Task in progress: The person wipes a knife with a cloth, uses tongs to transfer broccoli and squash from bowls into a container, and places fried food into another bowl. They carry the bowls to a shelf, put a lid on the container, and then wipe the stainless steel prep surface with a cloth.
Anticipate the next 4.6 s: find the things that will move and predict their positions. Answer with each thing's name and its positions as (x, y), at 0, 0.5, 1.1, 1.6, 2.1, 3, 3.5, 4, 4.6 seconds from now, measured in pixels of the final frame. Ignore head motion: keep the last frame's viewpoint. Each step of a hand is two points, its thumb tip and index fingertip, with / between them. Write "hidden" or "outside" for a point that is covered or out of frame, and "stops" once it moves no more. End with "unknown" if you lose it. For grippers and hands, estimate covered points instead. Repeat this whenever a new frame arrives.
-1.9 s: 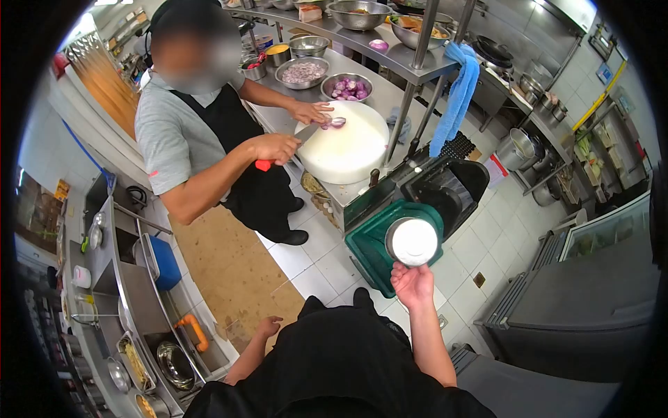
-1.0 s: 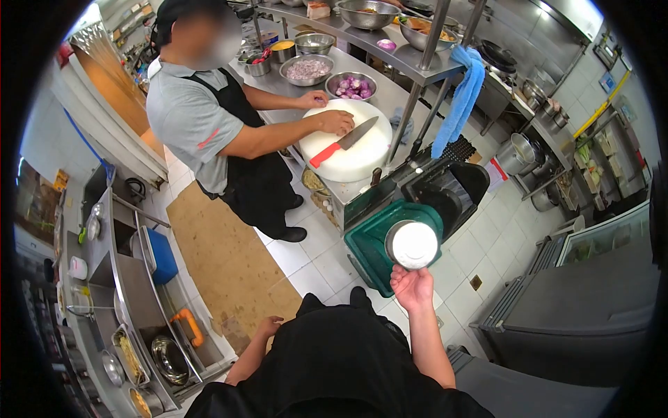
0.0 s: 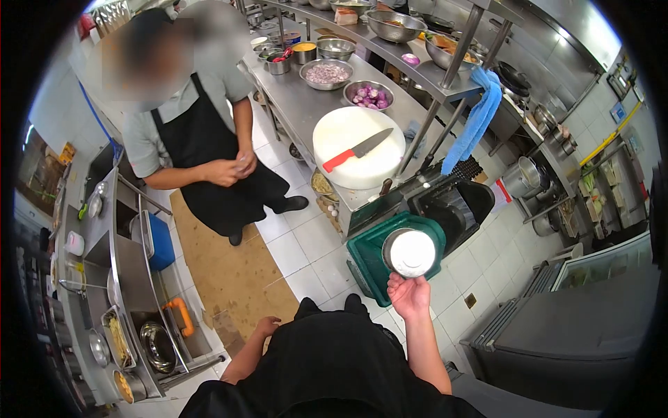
small stainless steel cup: (409, 253) (411, 247) (379, 238) (403, 264) (374, 360) (359, 363) (371, 338) (363, 334) (378, 313)
left hand: (279, 327)/(279, 320) (281, 330)/(279, 324) (277, 351)/(275, 349) (297, 370)/(288, 367) (306, 410)/(299, 407) (326, 404)/(318, 398) (329, 415)/(325, 409) (346, 401)/(340, 398) (356, 397)/(353, 397)
right hand: (415, 268)/(398, 265) (418, 261)/(400, 259) (391, 250)/(376, 253) (414, 277)/(400, 280) (391, 358)/(379, 369) (378, 352)/(369, 368) (384, 331)/(377, 347) (379, 324)/(372, 343) (393, 306)/(384, 324)

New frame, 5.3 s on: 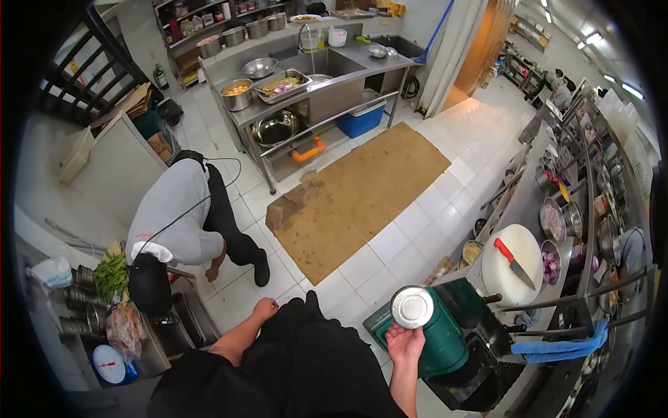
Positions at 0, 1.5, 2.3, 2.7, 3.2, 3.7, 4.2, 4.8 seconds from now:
small stainless steel cup: (412, 307) (424, 237) (484, 196) (488, 193) (533, 215) (533, 223) (534, 214) (534, 214)
left hand: (275, 309)/(276, 307) (341, 205)/(339, 207) (502, 180)/(509, 182) (502, 179)/(501, 185) (537, 199)/(537, 202) (532, 211)/(536, 214) (545, 224)/(548, 228) (559, 240)/(560, 243)
right hand: (419, 320)/(402, 316) (443, 247)/(425, 237) (506, 200)/(498, 206) (524, 205)/(519, 205) (516, 209)/(512, 209) (515, 210)/(512, 213) (517, 235)/(520, 241) (520, 233)/(525, 245)

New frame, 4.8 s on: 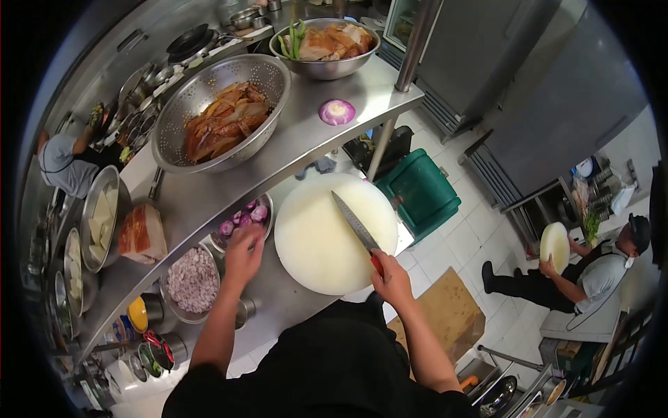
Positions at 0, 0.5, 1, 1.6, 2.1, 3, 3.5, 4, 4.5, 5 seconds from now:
red-handled chef's knife: (361, 234) (402, 310) (403, 324) (402, 381) (415, 383) (451, 394) (460, 395) (452, 395) (459, 401) (407, 364)
blue-grey cloth: (318, 165) (322, 167) (255, 278) (273, 283) (317, 351) (432, 360) (424, 377) (457, 404) (409, 344) (271, 363)
left hand: (262, 238)/(261, 230) (317, 169)/(313, 159) (255, 267)/(250, 254) (279, 291)/(279, 280) (306, 353)/(318, 346) (426, 363)/(430, 358) (420, 382)/(425, 377) (447, 413)/(461, 415) (403, 359)/(404, 349) (262, 372)/(256, 365)
right hand: (378, 272)/(376, 251) (392, 346)/(403, 331) (404, 368)/(410, 352) (402, 415)/(408, 403) (411, 413)/(418, 399) outside/(449, 411) outside/(457, 409) outside outside/(460, 417) (409, 394)/(415, 380)

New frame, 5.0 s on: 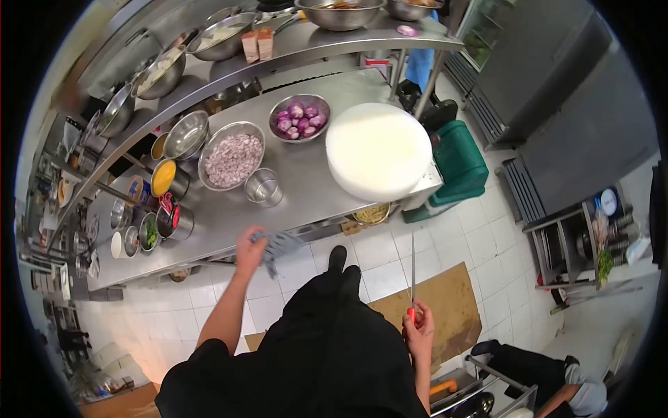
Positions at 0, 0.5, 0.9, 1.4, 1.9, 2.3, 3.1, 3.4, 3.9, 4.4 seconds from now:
small stainless steel cup: (263, 187) (273, 182) (308, 178) stops
red-handled chef's knife: (412, 284) (403, 193) (406, 162) (396, 135) (395, 143) stops
blue-grey cloth: (276, 248) (232, 221) stops
left hand: (266, 241)/(264, 232) (264, 193)/(259, 196) (291, 181)/(292, 185) (319, 314)/(318, 315) (312, 326)/(311, 330) (245, 300)/(244, 295) (237, 370)/(241, 370) (213, 371)/(217, 371) (166, 379)/(168, 381) (136, 330)/(138, 328)
right hand: (408, 316)/(418, 300) (398, 225)/(409, 207) (405, 185)/(409, 169) (410, 157)/(406, 141) (391, 201)/(388, 191) (278, 293)/(272, 293) (160, 214)/(158, 211) (155, 216)/(157, 213) (150, 240)/(151, 234) (149, 252)/(143, 238)

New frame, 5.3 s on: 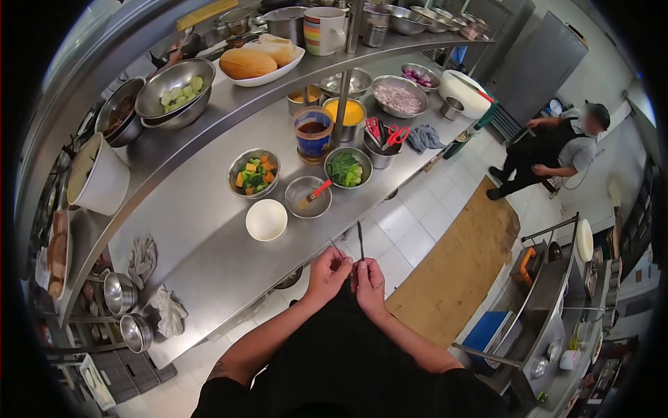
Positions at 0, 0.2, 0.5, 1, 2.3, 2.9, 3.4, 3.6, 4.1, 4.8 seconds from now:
small metal tongs: (353, 251) (362, 245) (428, 103) (425, 236) (270, 170) (268, 225) (264, 173) (262, 173) (271, 212) (263, 219)
broccoli floret: hidden hidden hidden hidden hidden hidden hidden (244, 181) (248, 221) (245, 222)
left hand: (349, 258)/(344, 262) (344, 249)/(340, 242) (316, 242)/(316, 235) (265, 300)/(265, 298) (252, 269)/(250, 263) (250, 256)/(248, 250) (247, 255)/(245, 249) (241, 264)/(239, 258) (239, 272)/(238, 267) (246, 277)/(244, 272)
right hand: (360, 262)/(355, 265) (378, 229)/(372, 233) (428, 112)/(425, 119) (422, 226)/(421, 227) (278, 173)/(276, 170) (281, 221)/(280, 220) (273, 176)/(272, 174) (274, 175)/(272, 173) (280, 213)/(282, 211) (271, 223)/(275, 221)

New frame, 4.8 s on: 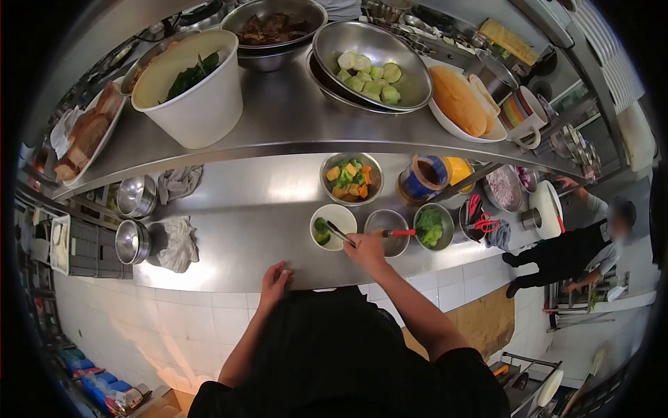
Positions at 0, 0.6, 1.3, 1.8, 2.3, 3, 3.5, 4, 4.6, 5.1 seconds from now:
small metal tongs: (340, 234) (364, 190) (378, 193) (375, 185) (355, 246) (358, 189) (356, 233) (373, 170) (368, 212) (366, 182)
broccoli floret: hidden (349, 188) (331, 243) stops
broccoli floret: hidden hidden hidden (358, 175) (343, 238) stops
broccoli floret: hidden hidden hidden hidden hidden (344, 178) (336, 223) (342, 226) stops
broccoli floret: hidden hidden hidden hidden hidden hidden (355, 164) (356, 164) (344, 206) (333, 220)
right hand: (346, 243)/(351, 243) (373, 200)/(373, 195) (384, 206)/(389, 205) (382, 194)/(383, 190) (363, 252)/(369, 252) (363, 197)/(366, 193) (365, 246)/(364, 241) (377, 180)/(382, 176) (380, 223)/(376, 218) (371, 194)/(375, 189)

